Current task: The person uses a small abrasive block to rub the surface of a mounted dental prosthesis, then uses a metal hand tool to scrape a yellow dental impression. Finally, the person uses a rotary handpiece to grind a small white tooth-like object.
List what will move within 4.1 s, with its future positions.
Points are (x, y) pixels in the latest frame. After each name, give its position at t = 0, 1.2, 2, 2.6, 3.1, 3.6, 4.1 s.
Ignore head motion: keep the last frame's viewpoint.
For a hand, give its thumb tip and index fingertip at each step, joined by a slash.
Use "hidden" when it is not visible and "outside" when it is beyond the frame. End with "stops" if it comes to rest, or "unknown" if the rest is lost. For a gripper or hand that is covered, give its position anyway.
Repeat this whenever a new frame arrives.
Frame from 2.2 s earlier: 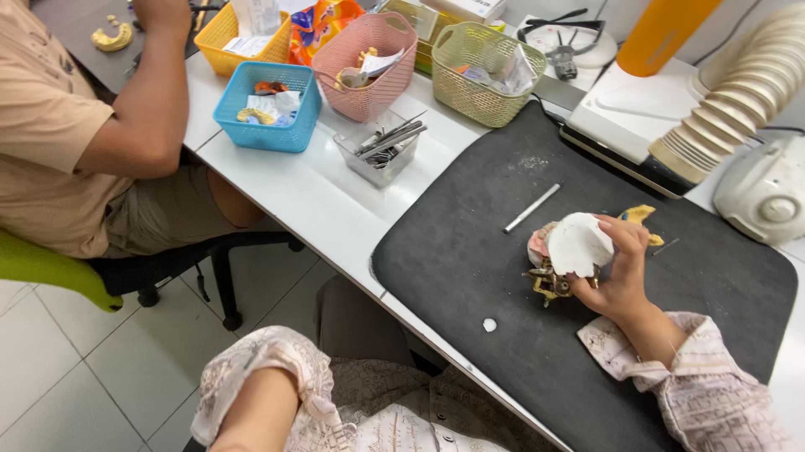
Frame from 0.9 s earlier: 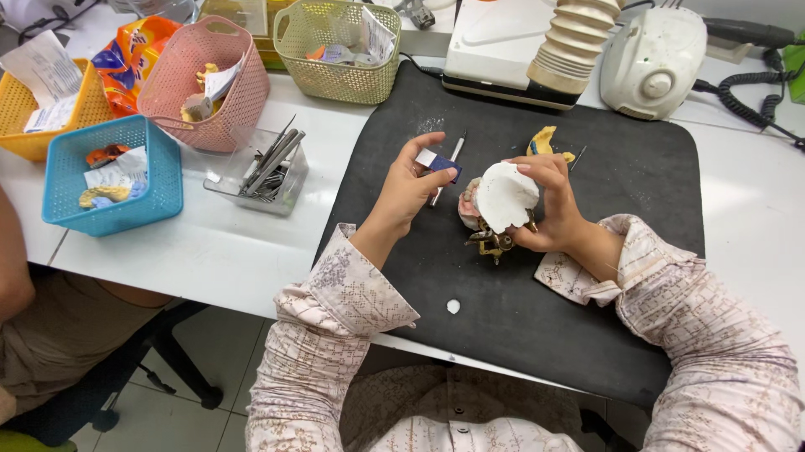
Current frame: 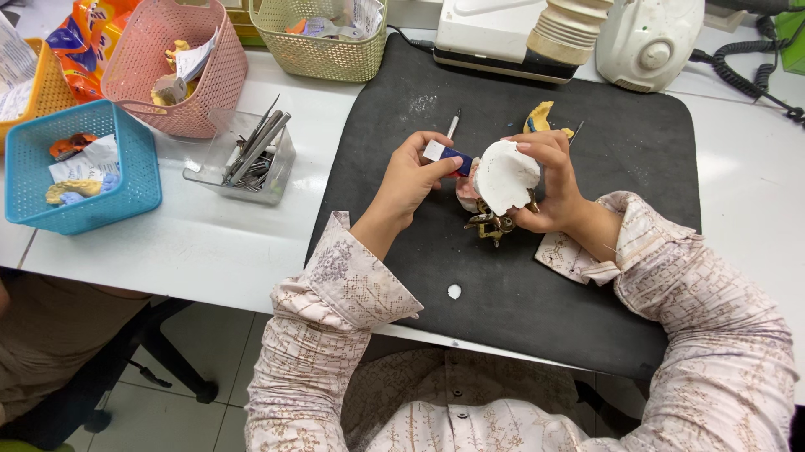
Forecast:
brass articulator with white plaster casts and pink dentures: (499, 187) (502, 177) (498, 183) (500, 179) (513, 178) (515, 164) (512, 146)
small blue and red strip with white tab: (449, 157) (450, 146) (449, 158) (454, 155) (471, 159) (485, 144) hidden
left hand: (458, 161)/(451, 144) (453, 145)/(447, 135) (462, 160)/(458, 149) (464, 161)/(464, 148) (475, 191)/(476, 129) (502, 202)/(466, 118) (505, 189)/(471, 123)
right hand: (508, 202)/(522, 149) (509, 196)/(524, 141) (507, 195)/(505, 150) (509, 192)/(507, 150) (533, 187)/(520, 146) (564, 186)/(520, 132) (502, 196)/(533, 114)

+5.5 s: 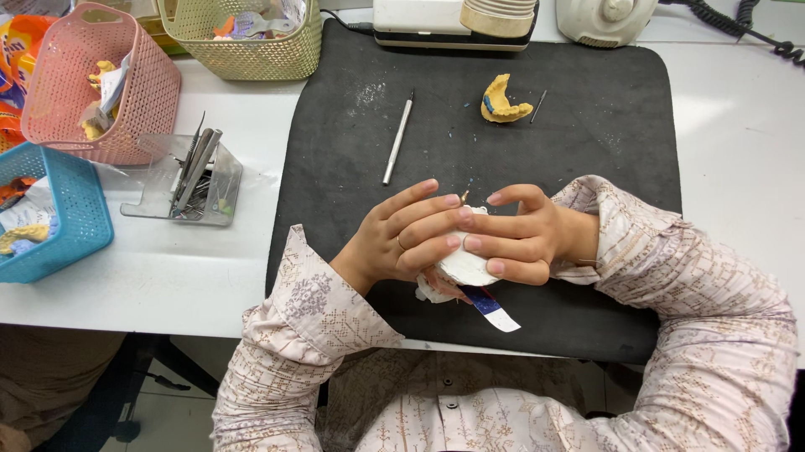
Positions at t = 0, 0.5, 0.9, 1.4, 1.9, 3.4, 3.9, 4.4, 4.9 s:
brass articulator with white plaster casts and pink dentures: (458, 260) (465, 253) (463, 231) (467, 178) (466, 169) (464, 163) (459, 175) (449, 193) (456, 185)
small blue and red strip with white tab: (492, 310) (495, 295) (487, 264) (464, 206) (465, 197) (485, 162) (475, 186) (458, 222) (473, 206)
left hand: (466, 257)/(455, 238) (472, 249)/(452, 238) (482, 266)/(450, 192) (463, 221)/(437, 158) (459, 215)/(437, 154) (460, 219)/(436, 169) (454, 228)/(434, 175) (453, 246)/(430, 181) (453, 244)/(429, 179)
right hand: (475, 267)/(494, 264) (482, 259)/(498, 253) (474, 243)/(493, 224) (475, 213)/(515, 186) (469, 196)/(505, 176) (490, 164)/(505, 148) (483, 180)/(501, 174) (466, 215)/(482, 210) (484, 196)/(501, 189)

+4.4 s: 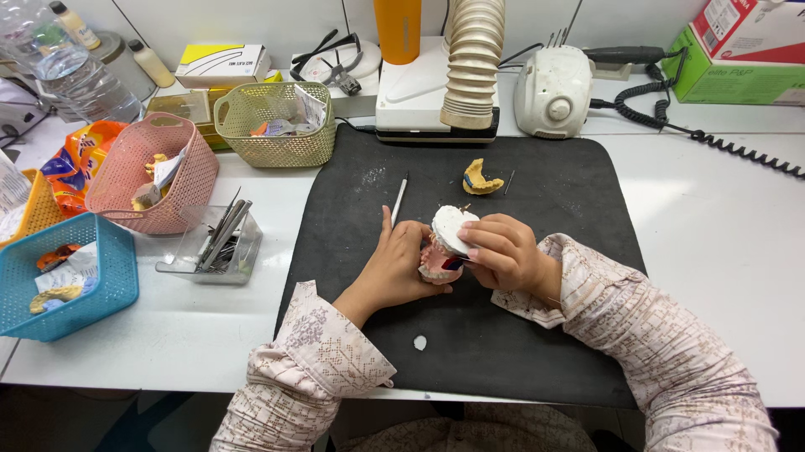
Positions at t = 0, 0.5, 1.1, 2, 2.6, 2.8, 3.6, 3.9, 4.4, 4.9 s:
brass articulator with white plaster casts and pink dentures: (448, 244) (453, 237) (455, 243) (450, 232) (452, 230) (453, 228) (463, 210) stops
small blue and red strip with white tab: (455, 262) (467, 250) (466, 262) (461, 253) (467, 256) (466, 254) (486, 197) (487, 216) (452, 255) (462, 248)
left hand: (452, 293)/(432, 237) (452, 290)/(431, 235) (453, 287)/(430, 234) (457, 278)/(435, 235) (456, 273)/(434, 233) (456, 273)/(436, 234) (460, 265)/(434, 231) stops
right hand: (462, 258)/(474, 250) (475, 244)/(487, 235) (474, 253)/(482, 246) (466, 253)/(471, 252) (466, 257)/(474, 258) (466, 256)/(475, 256) (494, 194)/(507, 189) (484, 211)/(497, 212) (466, 267)/(469, 267) (464, 253)/(475, 257)

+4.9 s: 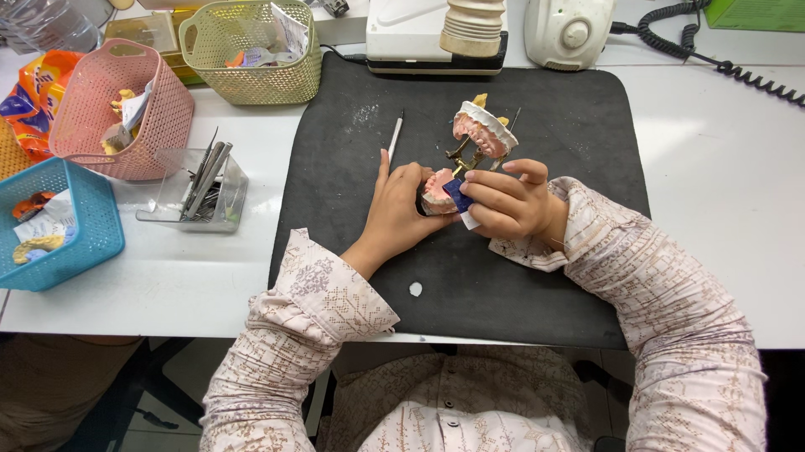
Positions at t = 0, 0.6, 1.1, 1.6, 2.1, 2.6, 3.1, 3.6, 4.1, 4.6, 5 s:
small blue and red strip with white tab: (462, 201) (456, 208) (453, 210) (452, 211) (452, 209) (452, 209) (442, 224) (445, 237) (465, 208) (471, 198) (458, 202)
right hand: (464, 206)/(476, 211) (461, 217)/(473, 216) (459, 229)/(465, 219) (467, 214)/(465, 217) (470, 214)/(467, 212) (464, 207)/(466, 203) (448, 221)/(450, 199) (441, 248)/(450, 223) (457, 221)/(466, 195) (463, 207)/(466, 182) (456, 209)/(450, 183)

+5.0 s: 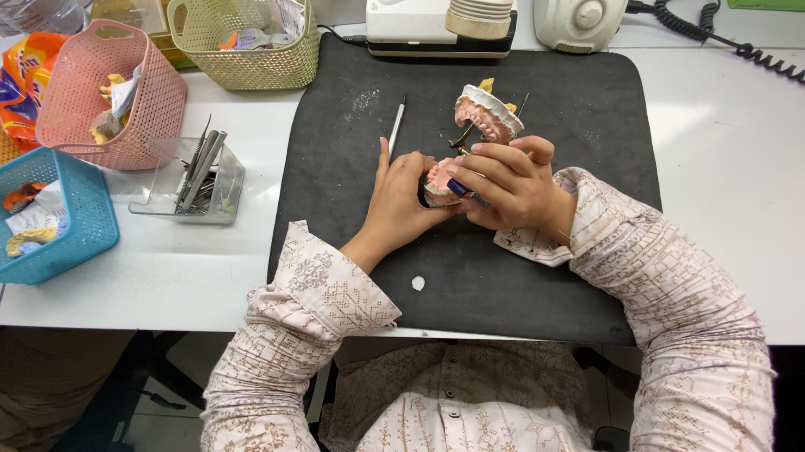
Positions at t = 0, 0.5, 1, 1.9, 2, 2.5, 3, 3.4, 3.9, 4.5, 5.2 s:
small blue and red strip with white tab: (462, 190) (454, 189) (462, 182) (454, 192) (453, 191) (451, 192) (452, 194) (453, 194) (462, 233) (468, 216) (474, 195)
right hand: (459, 197)/(453, 170) (454, 202)/(449, 172) (459, 199)/(447, 188) (452, 199)/(461, 192) (449, 200)/(459, 193) (456, 202)/(453, 192) (457, 203)/(453, 194) (462, 201)/(460, 192) (478, 192)/(477, 180) (467, 259)/(449, 246) (471, 214)/(465, 188)

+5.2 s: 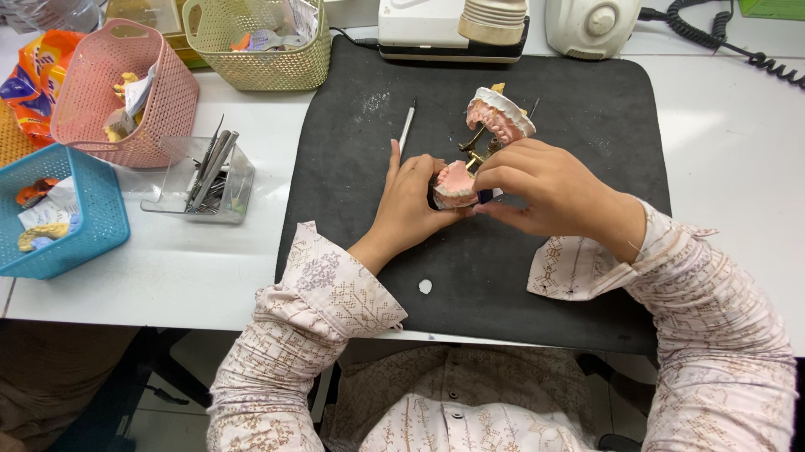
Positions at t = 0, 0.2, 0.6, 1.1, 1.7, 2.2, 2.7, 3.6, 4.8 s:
small blue and red strip with white tab: (487, 195) (484, 199) (478, 196) (472, 191) (466, 193) (462, 189) (465, 184) (486, 177) (477, 187)
right hand: (483, 214)/(478, 188) (479, 217)/(476, 193) (480, 214)/(480, 193) (468, 207)/(473, 188) (464, 204)/(468, 189) (472, 198)/(468, 190) (477, 191)/(467, 183) (528, 131)/(532, 97) (483, 181)/(488, 153)

